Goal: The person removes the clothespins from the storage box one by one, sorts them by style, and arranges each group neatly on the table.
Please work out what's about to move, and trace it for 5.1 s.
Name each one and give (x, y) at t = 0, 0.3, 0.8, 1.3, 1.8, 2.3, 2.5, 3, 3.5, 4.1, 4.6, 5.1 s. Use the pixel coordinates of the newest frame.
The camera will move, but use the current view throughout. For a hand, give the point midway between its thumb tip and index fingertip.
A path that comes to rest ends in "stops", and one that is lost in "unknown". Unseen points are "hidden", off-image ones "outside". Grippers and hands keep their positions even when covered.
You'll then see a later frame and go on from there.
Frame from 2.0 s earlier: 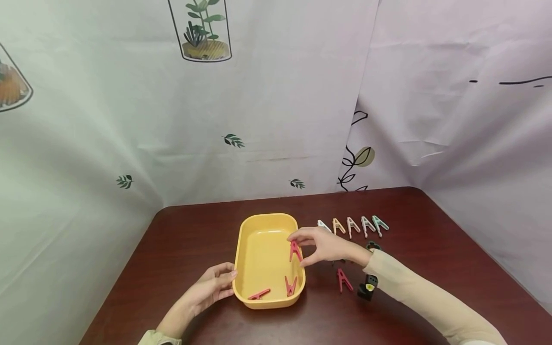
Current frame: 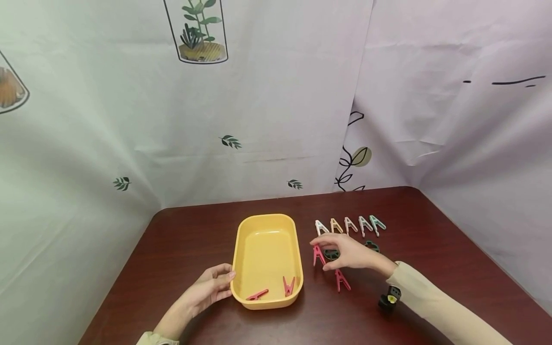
red clothespin: (318, 255) (322, 257) (329, 259) (344, 263) (355, 272) stops
right hand: (314, 259) (318, 261) (326, 264) (342, 268) (353, 277) (356, 281) (356, 281) (348, 271) (335, 262) (323, 261) (312, 258) (297, 257)

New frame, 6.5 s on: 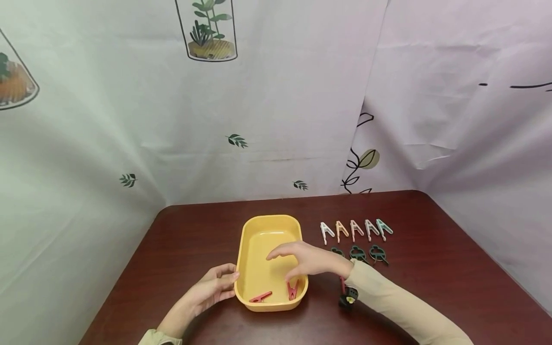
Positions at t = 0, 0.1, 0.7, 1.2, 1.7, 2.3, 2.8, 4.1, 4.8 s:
red clothespin: (260, 297) (260, 297) (260, 297) (260, 297) (260, 297) (257, 298) (258, 297) (261, 286) (267, 274)
right hand: (272, 274) (270, 276) (261, 287) (256, 296) (251, 300) (249, 302) (250, 304) (251, 295) (255, 283)

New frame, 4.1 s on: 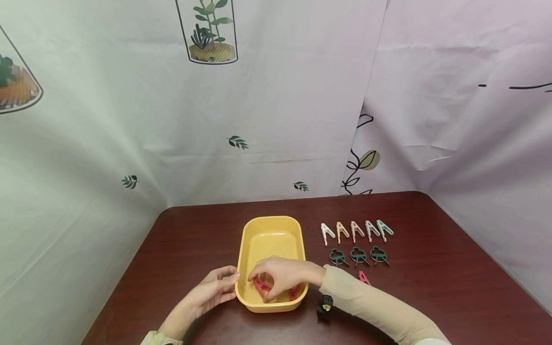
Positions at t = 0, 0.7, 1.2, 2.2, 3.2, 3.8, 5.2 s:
red clothespin: (262, 287) (268, 275) (273, 269) (282, 263) (299, 253) (320, 253) (374, 273)
right hand: (252, 296) (256, 284) (261, 278) (271, 271) (288, 259) (309, 258) (365, 277)

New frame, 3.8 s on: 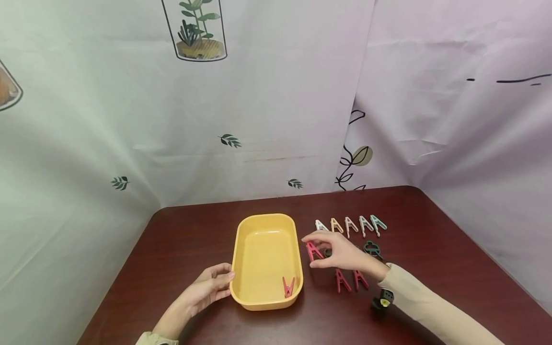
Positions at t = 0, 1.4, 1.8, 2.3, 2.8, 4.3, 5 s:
red clothespin: (314, 251) (369, 269) (375, 273) stops
right hand: (304, 256) (360, 273) (365, 277) (368, 278) (363, 269) (319, 260) (301, 260)

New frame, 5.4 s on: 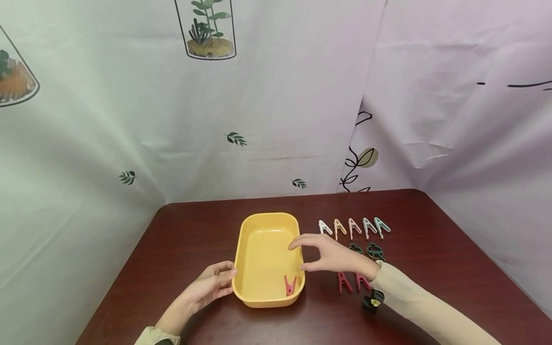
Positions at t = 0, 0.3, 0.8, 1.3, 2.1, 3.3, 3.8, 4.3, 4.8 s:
red clothespin: (290, 286) (290, 286) (290, 286) (290, 286) (274, 279) stops
right hand: (291, 263) (285, 267) (278, 280) (278, 286) (268, 284) (266, 286) (270, 288) (266, 285) (266, 285)

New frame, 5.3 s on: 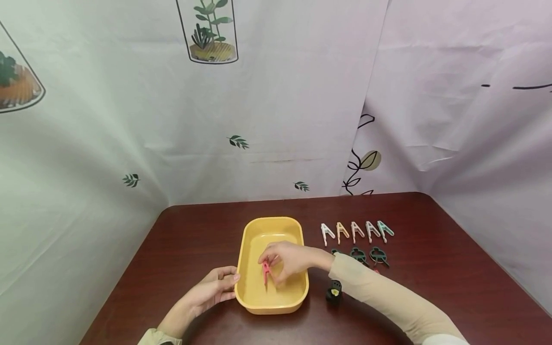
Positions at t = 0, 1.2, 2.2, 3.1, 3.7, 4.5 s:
red clothespin: (267, 273) (277, 260) (306, 251) (328, 258) (349, 263) (376, 270)
right hand: (264, 280) (271, 266) (302, 254) (325, 260) (346, 266) (375, 273)

